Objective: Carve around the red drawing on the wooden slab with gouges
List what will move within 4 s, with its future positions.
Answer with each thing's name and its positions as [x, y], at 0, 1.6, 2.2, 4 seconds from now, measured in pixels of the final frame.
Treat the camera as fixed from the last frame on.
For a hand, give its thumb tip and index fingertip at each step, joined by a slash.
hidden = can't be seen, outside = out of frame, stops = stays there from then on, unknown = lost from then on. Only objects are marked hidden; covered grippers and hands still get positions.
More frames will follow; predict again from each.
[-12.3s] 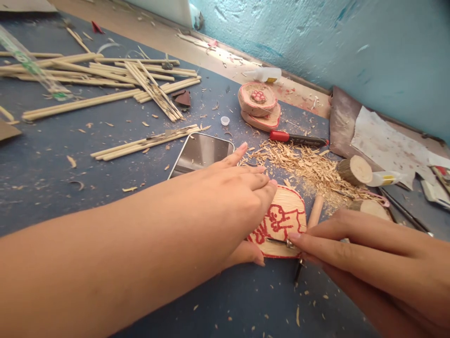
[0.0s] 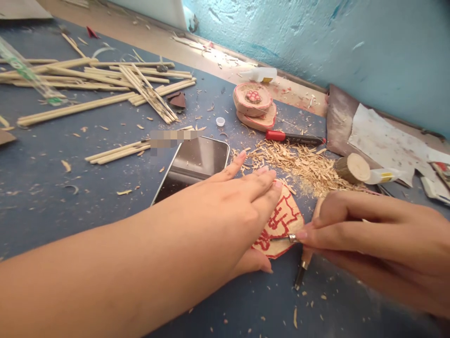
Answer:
wooden-handled carving gouge: [304, 238] [336, 228] [345, 223] [350, 262]
left hand: [270, 256]/[282, 191] [287, 247]/[276, 191] [267, 240]/[278, 190] [258, 243]/[289, 204]
right hand: [318, 248]/[300, 249] [328, 237]/[312, 241] [338, 232]/[316, 228] [347, 262]/[330, 252]

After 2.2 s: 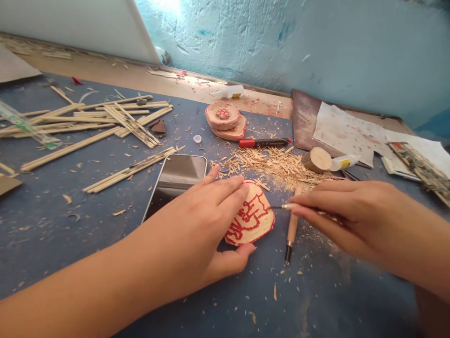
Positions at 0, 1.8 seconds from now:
wooden-handled carving gouge: [302, 207] [303, 237]
left hand: [245, 234]/[252, 190] [237, 237]/[261, 200]
right hand: [294, 215]/[285, 216] [300, 238]/[290, 233]

